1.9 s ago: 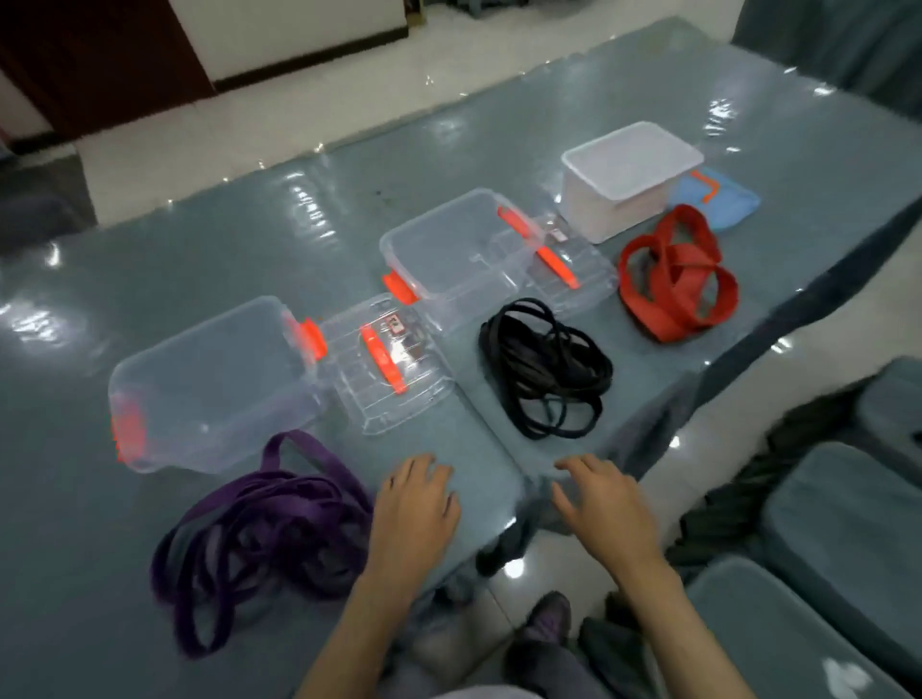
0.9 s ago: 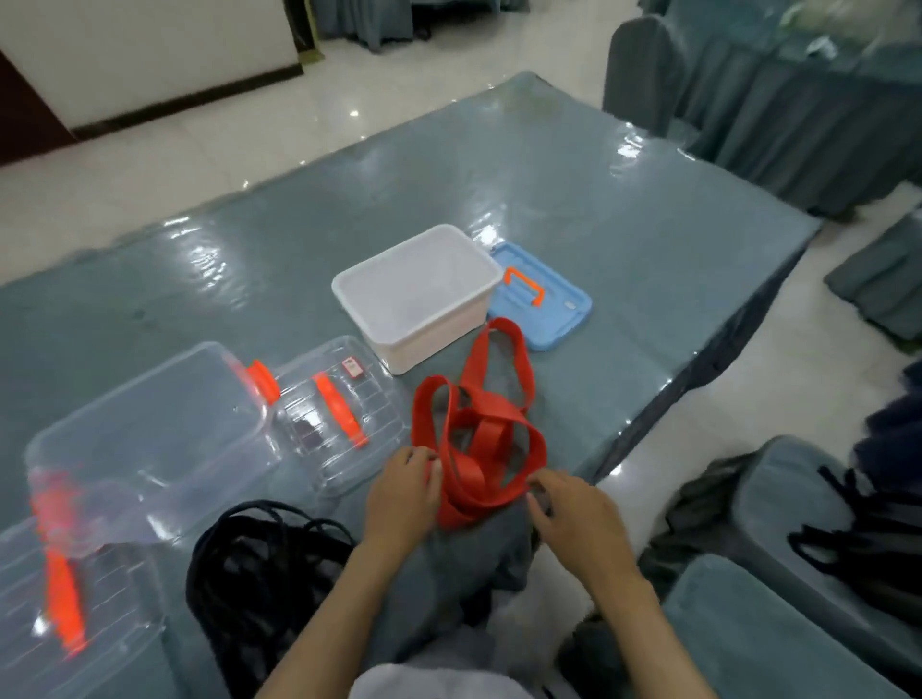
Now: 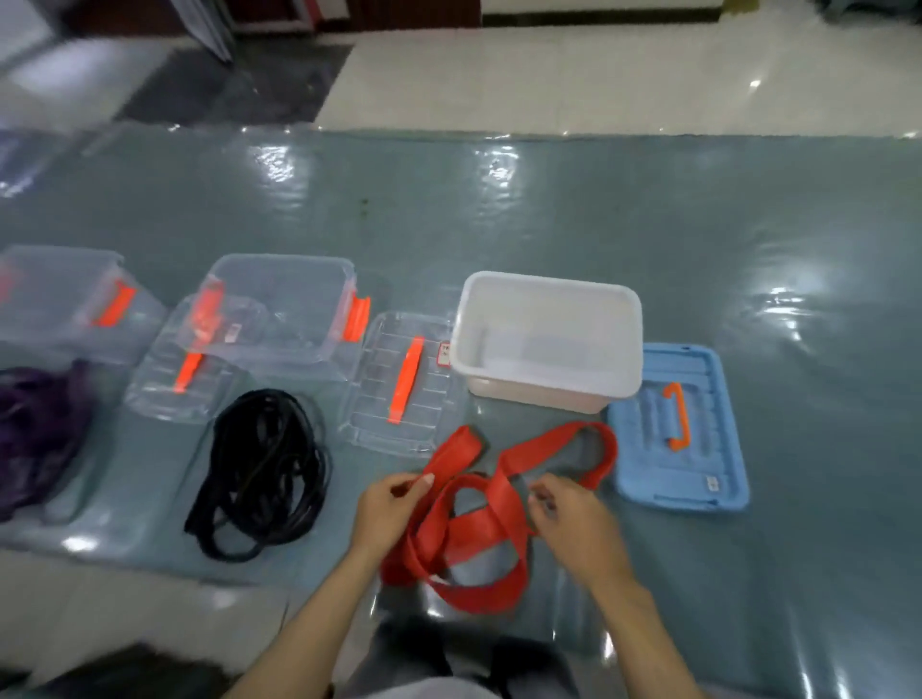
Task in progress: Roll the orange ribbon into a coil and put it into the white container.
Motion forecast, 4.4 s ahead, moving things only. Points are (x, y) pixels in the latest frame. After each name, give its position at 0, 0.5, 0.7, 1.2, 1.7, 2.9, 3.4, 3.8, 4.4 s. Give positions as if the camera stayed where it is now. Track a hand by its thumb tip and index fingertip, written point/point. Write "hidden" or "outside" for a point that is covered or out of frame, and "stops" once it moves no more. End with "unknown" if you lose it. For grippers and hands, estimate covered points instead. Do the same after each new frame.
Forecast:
orange ribbon: (490, 519) (468, 496) (458, 492) (406, 473) (424, 462) (403, 439) (410, 452) (398, 449) (405, 436)
left hand: (432, 481)/(433, 487) (438, 477)/(418, 442) (440, 459)/(417, 425) (421, 432)/(373, 423) (432, 452)/(389, 421) (427, 360)/(409, 336) (443, 374)/(421, 354) (430, 389)/(419, 361) (433, 370)/(414, 343)
right hand: (532, 503)/(533, 497) (445, 434)/(455, 387) (423, 406)/(441, 356) (413, 391)/(416, 316) (484, 364)/(480, 336) (434, 337)/(428, 370) (452, 346)/(463, 368) (455, 342)/(463, 367) (459, 336)/(438, 366)

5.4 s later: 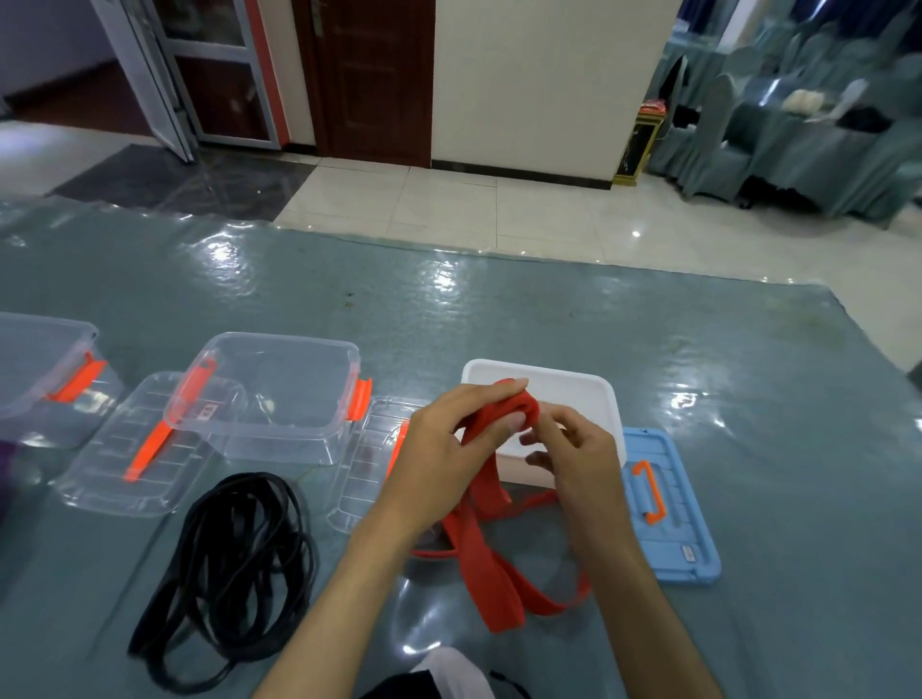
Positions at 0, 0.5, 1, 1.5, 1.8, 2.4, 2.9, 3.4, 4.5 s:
orange ribbon: (487, 487) (485, 478) (500, 458) (490, 455) (462, 452) (435, 437) (461, 399) (485, 368) (459, 403)
left hand: (515, 416)/(521, 379) (509, 403)/(521, 367) (527, 411)/(495, 354) (513, 408)/(506, 364) (499, 413)/(487, 347) (464, 374)/(450, 337) (488, 368)/(473, 317) (515, 374)/(491, 328) (472, 358)/(457, 327)
right hand: (533, 413)/(526, 404) (526, 406)/(529, 377) (533, 388)/(538, 354) (535, 404)/(544, 360) (523, 410)/(532, 360) (487, 392)/(506, 366) (504, 378)/(519, 361) (539, 330)/(534, 318) (493, 343)/(519, 346)

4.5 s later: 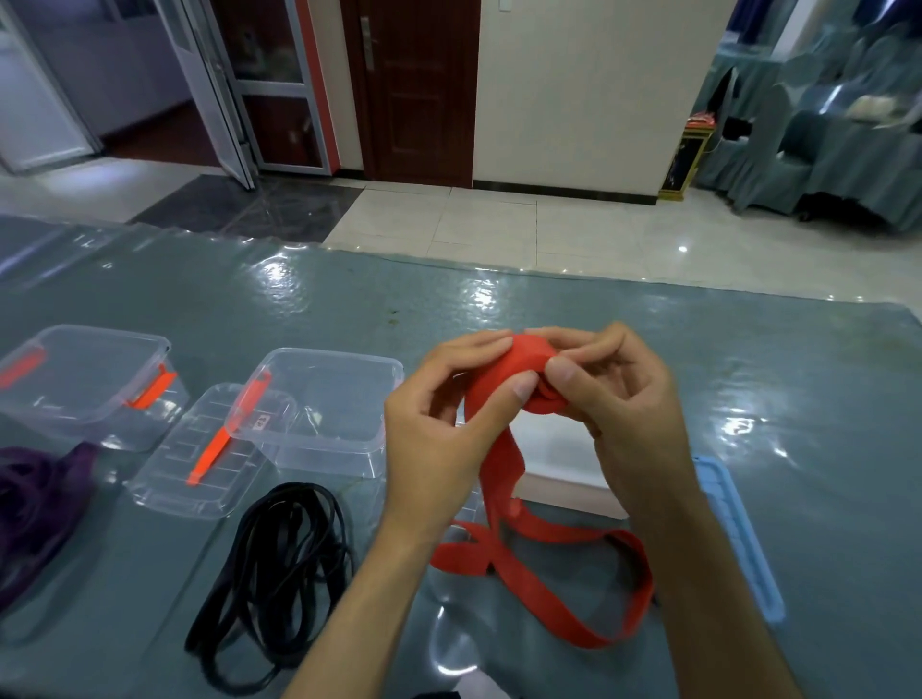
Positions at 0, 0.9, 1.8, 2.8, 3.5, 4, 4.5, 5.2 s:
orange ribbon: (507, 425) (533, 387) (589, 351) (566, 369) (604, 352) (584, 361) (571, 355) (559, 371)
left hand: (521, 381)/(506, 350) (534, 349)/(538, 310) (577, 353)/(575, 303) (553, 368)/(535, 315) (592, 377)/(575, 296) (563, 364)/(564, 311) (550, 359)/(538, 298) (549, 361)/(531, 309)
right hand: (541, 366)/(567, 369) (595, 344)/(594, 312) (633, 334)/(653, 302) (609, 367)/(628, 311) (668, 335)/(673, 296) (639, 361)/(641, 320) (615, 348)/(617, 291) (586, 381)/(620, 324)

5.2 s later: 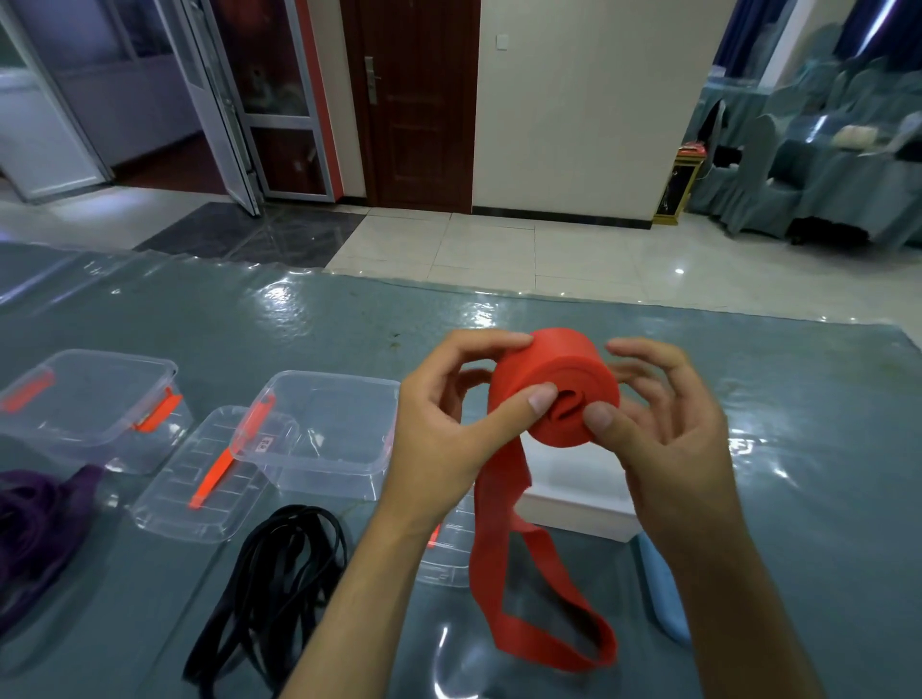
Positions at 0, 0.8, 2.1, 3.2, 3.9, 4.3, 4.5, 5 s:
orange ribbon: (555, 392) (546, 413) (561, 404) (566, 413) (579, 389) (581, 395) (575, 408) (572, 408)
left hand: (545, 383)/(528, 334) (542, 398)/(502, 302) (547, 407)/(522, 358) (567, 417)/(525, 345) (539, 380)/(537, 337) (556, 399)/(549, 351) (542, 400)/(549, 352) (539, 402)/(539, 350)
right hand: (580, 401)/(611, 348) (582, 412)/(611, 392) (593, 421)/(615, 361) (580, 410)/(601, 321) (610, 394)/(626, 323) (622, 381)/(638, 312) (609, 399)/(629, 370) (626, 392)/(616, 351)

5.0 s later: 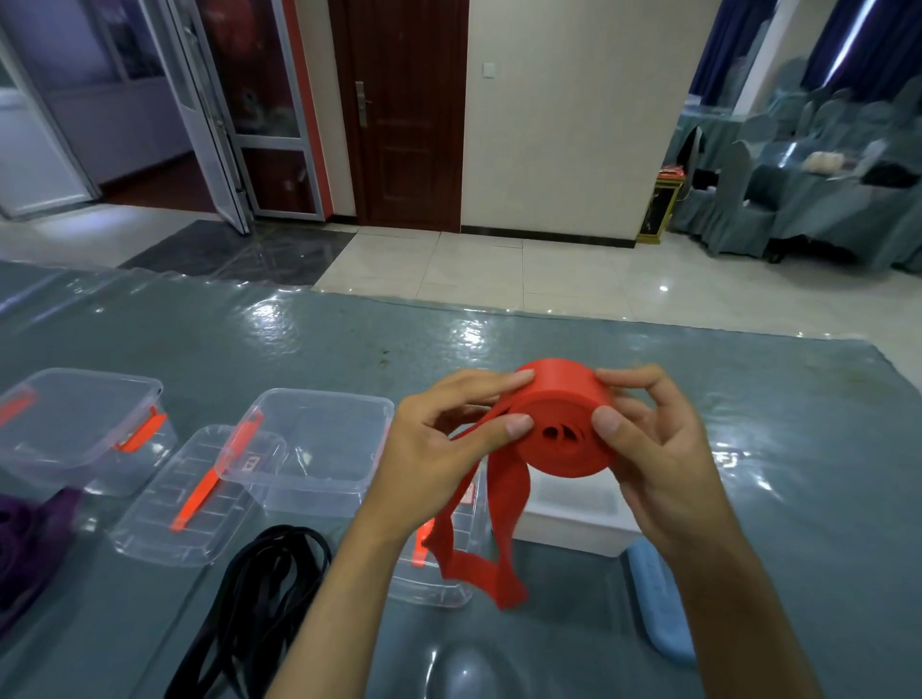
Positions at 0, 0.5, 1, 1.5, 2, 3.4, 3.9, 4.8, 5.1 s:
orange ribbon: (556, 422) (552, 428) (533, 368) (525, 359) (563, 376) (541, 534) (522, 542) (499, 439) (493, 426)
left hand: (525, 417)/(524, 367) (530, 412)/(510, 356) (424, 490)/(450, 500) (433, 531)/(426, 516) (397, 546)/(407, 533) (374, 697)/(367, 608) (500, 544)/(491, 493) (475, 443)/(474, 399) (481, 413)/(476, 384)
right hand: (606, 407)/(597, 367) (562, 416)/(574, 364) (553, 349)/(564, 314) (529, 317)/(542, 287) (573, 351)/(589, 317) (547, 531)/(557, 473) (525, 553)/(524, 470) (524, 444)/(524, 387) (516, 439)/(533, 394)

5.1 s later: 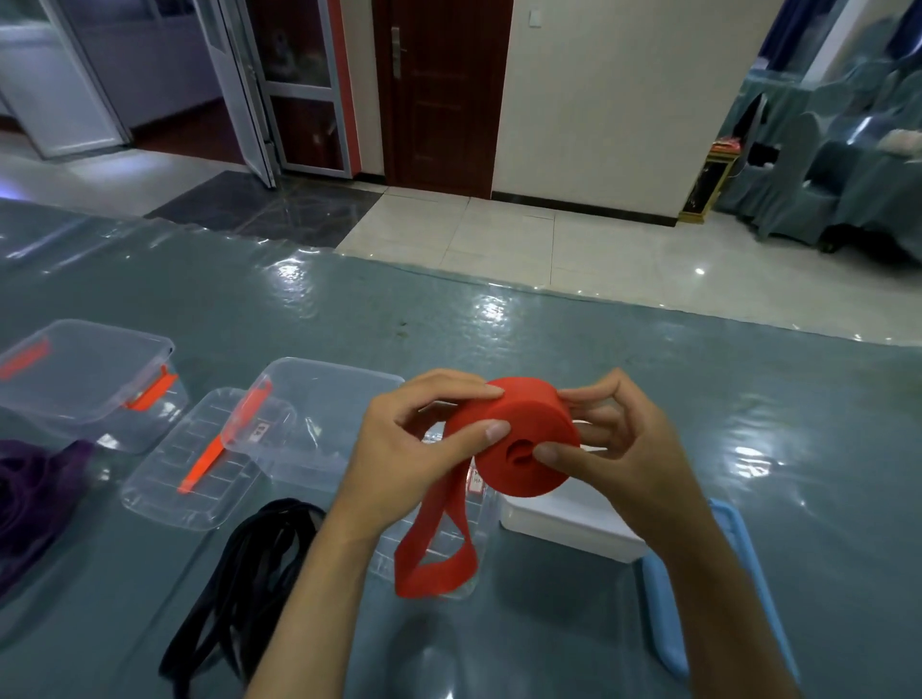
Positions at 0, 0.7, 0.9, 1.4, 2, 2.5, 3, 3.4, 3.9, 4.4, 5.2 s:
orange ribbon: (514, 440) (535, 431) (529, 455) (582, 497) (567, 541) (544, 544) (538, 569) (556, 531) (582, 529) (600, 507) (575, 520)
left hand: (502, 424)/(499, 389) (498, 442)/(499, 382) (502, 450)/(495, 397) (542, 491)/(533, 446) (530, 526)/(531, 468) (511, 517)/(491, 471) (508, 525)/(497, 477) (529, 514)/(510, 454) (548, 492)/(536, 463) (557, 479)/(550, 448) (532, 499)/(519, 477)
right hand: (541, 458)/(564, 405) (551, 448)/(572, 375) (546, 479)/(582, 413) (588, 509)/(622, 426) (573, 547)/(596, 455) (577, 571)/(584, 460) (546, 595)/(569, 462) (570, 554)/(605, 480) (588, 524)/(616, 457) (601, 496)/(617, 421) (611, 467)/(590, 459)

